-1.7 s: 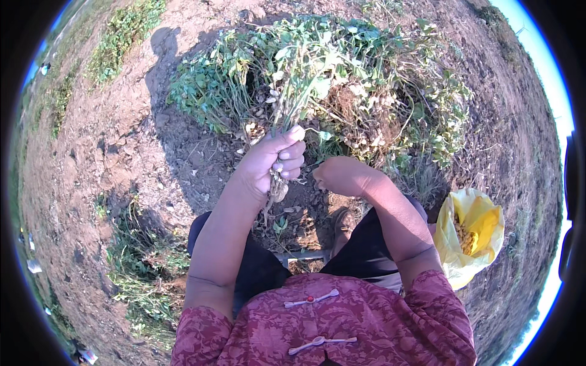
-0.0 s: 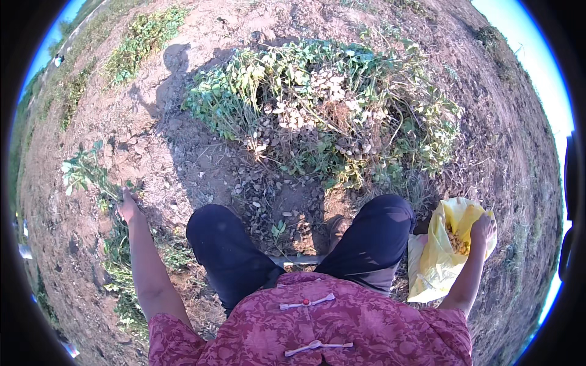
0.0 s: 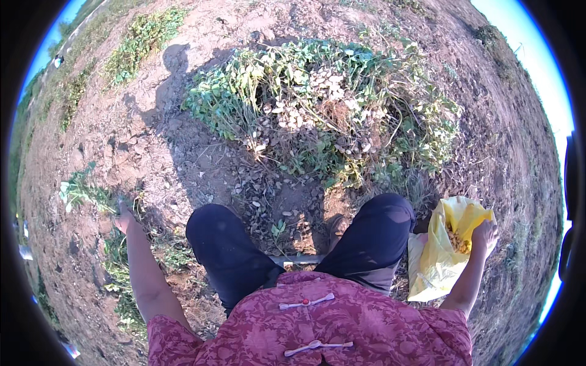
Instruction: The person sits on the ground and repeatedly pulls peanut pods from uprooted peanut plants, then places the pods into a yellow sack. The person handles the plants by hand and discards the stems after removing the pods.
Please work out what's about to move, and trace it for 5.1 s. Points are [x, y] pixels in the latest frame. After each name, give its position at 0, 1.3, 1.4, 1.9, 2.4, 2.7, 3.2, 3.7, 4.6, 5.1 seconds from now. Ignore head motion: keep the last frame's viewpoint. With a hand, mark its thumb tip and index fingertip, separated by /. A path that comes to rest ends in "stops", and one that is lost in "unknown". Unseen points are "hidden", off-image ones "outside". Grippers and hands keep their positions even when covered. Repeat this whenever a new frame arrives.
uprooted peanut plant: hidden [228, 92] [231, 95] [218, 92] [237, 97] [242, 91] [259, 102] [228, 105] [237, 109] [235, 107]
left hand: [122, 203]/[125, 213] [248, 142]/[247, 138] [242, 140]/[241, 136] [257, 130]/[269, 136] [275, 140]/[275, 138] [277, 137]/[278, 136] [271, 132]/[275, 144] [237, 118]/[247, 130] [258, 128]/[264, 132] [242, 125]/[254, 137]
right hand: [483, 224]/[486, 221] [251, 141]/[260, 145] [251, 139]/[259, 144] [289, 141]/[283, 133] [277, 167]/[286, 166] [287, 151]/[293, 160] [282, 165]/[278, 165] [309, 126]/[301, 131] [271, 164]/[275, 156] [270, 157]/[272, 152]

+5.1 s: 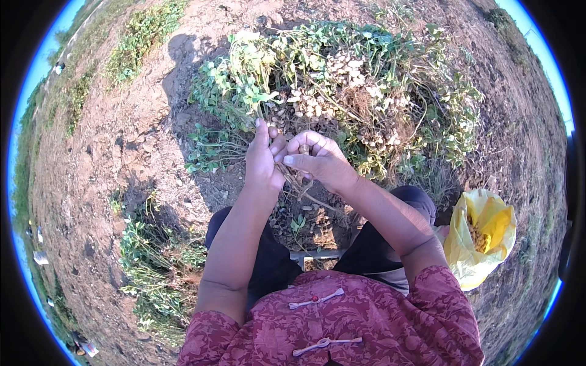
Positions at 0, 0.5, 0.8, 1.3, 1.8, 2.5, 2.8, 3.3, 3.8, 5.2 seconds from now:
uprooted peanut plant: [252, 114] [246, 106] [248, 106] [251, 104] [267, 99] [282, 108] [269, 112] [203, 118] [191, 125] hidden
left hand: [258, 121]/[273, 134] [244, 116]/[261, 129] [248, 118]/[267, 130] [254, 115]/[268, 131] [260, 116]/[272, 134] [243, 114]/[254, 132] [251, 114]/[263, 132] [257, 114]/[273, 131] [230, 112]/[246, 127] [246, 169]/[248, 150]
right hand: [292, 158]/[294, 152] [312, 140]/[290, 149] [284, 171]/[289, 142] [293, 160]/[297, 155] [322, 161]/[321, 153] [480, 208]/[487, 201] [356, 157]/[351, 141] [293, 155]/[294, 162] [341, 123]/[338, 138] [354, 120]/[350, 129]

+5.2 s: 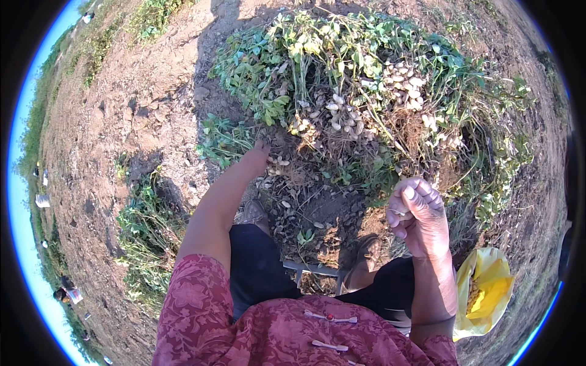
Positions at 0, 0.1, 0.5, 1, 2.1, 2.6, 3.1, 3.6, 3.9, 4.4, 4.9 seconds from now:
uprooted peanut plant: [233, 144] [234, 138] [317, 137] [404, 135] [302, 134] [324, 140] [308, 137] [295, 132] [303, 130] [290, 134] [297, 124]
left hand: [264, 162]/[270, 142] [260, 162]/[268, 142] [301, 210]/[339, 185] [325, 185]/[316, 139] [334, 170]/[339, 156] [333, 164]/[349, 178] [312, 152]/[331, 169] [299, 149]/[321, 161] [301, 145]/[321, 158] [289, 134]/[306, 145] [300, 141]/[316, 152]
right hand: [413, 186]/[403, 192] [411, 186]/[401, 193] [386, 186]/[357, 191] [403, 216]/[391, 186] [342, 224]/[347, 199] [345, 231]/[346, 225] [415, 166]/[410, 168] [333, 222]/[331, 214] [416, 172]/[412, 174] [487, 285]/[496, 286] [408, 223]/[410, 211]

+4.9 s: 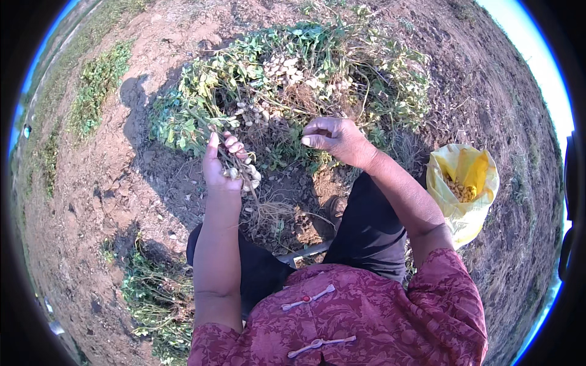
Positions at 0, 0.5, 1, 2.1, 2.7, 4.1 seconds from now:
uprooted peanut plant: [211, 130] [216, 132] [232, 132] [217, 133] [205, 144] [210, 145]
left hand: [212, 133]/[225, 135] [219, 132]/[233, 132] [228, 133]/[241, 137] [215, 135]/[229, 137] [204, 138]/[215, 142] [218, 137]/[222, 137]
right hand: [310, 141]/[311, 136] [251, 155]/[254, 157] [274, 174]/[262, 165] [263, 161]/[260, 166] [261, 164]/[254, 163] [255, 168]/[255, 181]

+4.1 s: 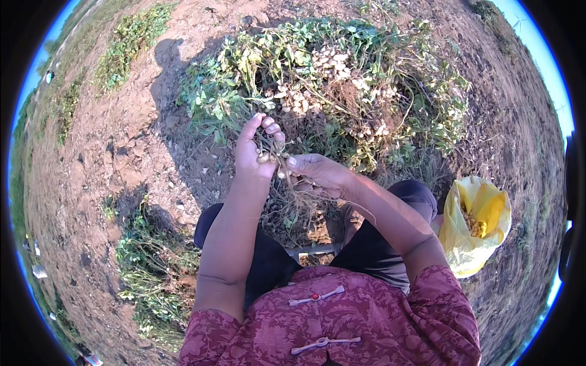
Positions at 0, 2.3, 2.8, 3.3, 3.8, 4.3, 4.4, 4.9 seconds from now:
uprooted peanut plant: hidden [332, 40] [343, 46] [276, 103] [250, 89] [257, 99] [257, 98] [244, 104]
left hand: [258, 117]/[262, 118] [279, 134]/[275, 130] [272, 124]/[271, 120] [293, 138]/[287, 117] [273, 111]/[269, 111] [283, 119]/[280, 118] [280, 120]/[279, 120] [272, 119]/[273, 117]
right hand: [291, 158]/[287, 172] [329, 47]/[340, 51] [338, 78]/[337, 71] [309, 156]/[302, 145] [305, 135]/[305, 133] [291, 162]/[303, 153] [289, 162]/[300, 155] [294, 140]/[296, 144]

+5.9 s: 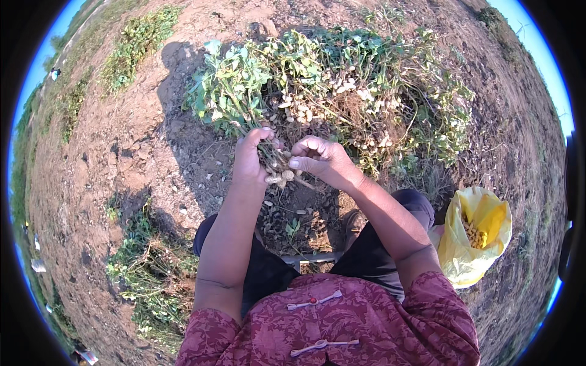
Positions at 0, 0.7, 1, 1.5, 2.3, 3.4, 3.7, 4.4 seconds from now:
uprooted peanut plant: [247, 114] [244, 115] [232, 111] [244, 117] [259, 117] [273, 112] [289, 124] [239, 111]
left hand: [267, 131]/[267, 130] [266, 130]/[267, 130] [256, 125]/[256, 126] [267, 129]/[269, 130] [280, 139]/[285, 144] [287, 137]/[297, 127] [307, 153]/[299, 140] [264, 120]/[260, 120]
right hand: [294, 159]/[293, 156] [298, 177]/[303, 171] [301, 186]/[295, 184] [284, 184]/[297, 171] [298, 192]/[304, 190] [302, 174]/[309, 170] [301, 175]/[308, 166] [304, 186]/[309, 204]

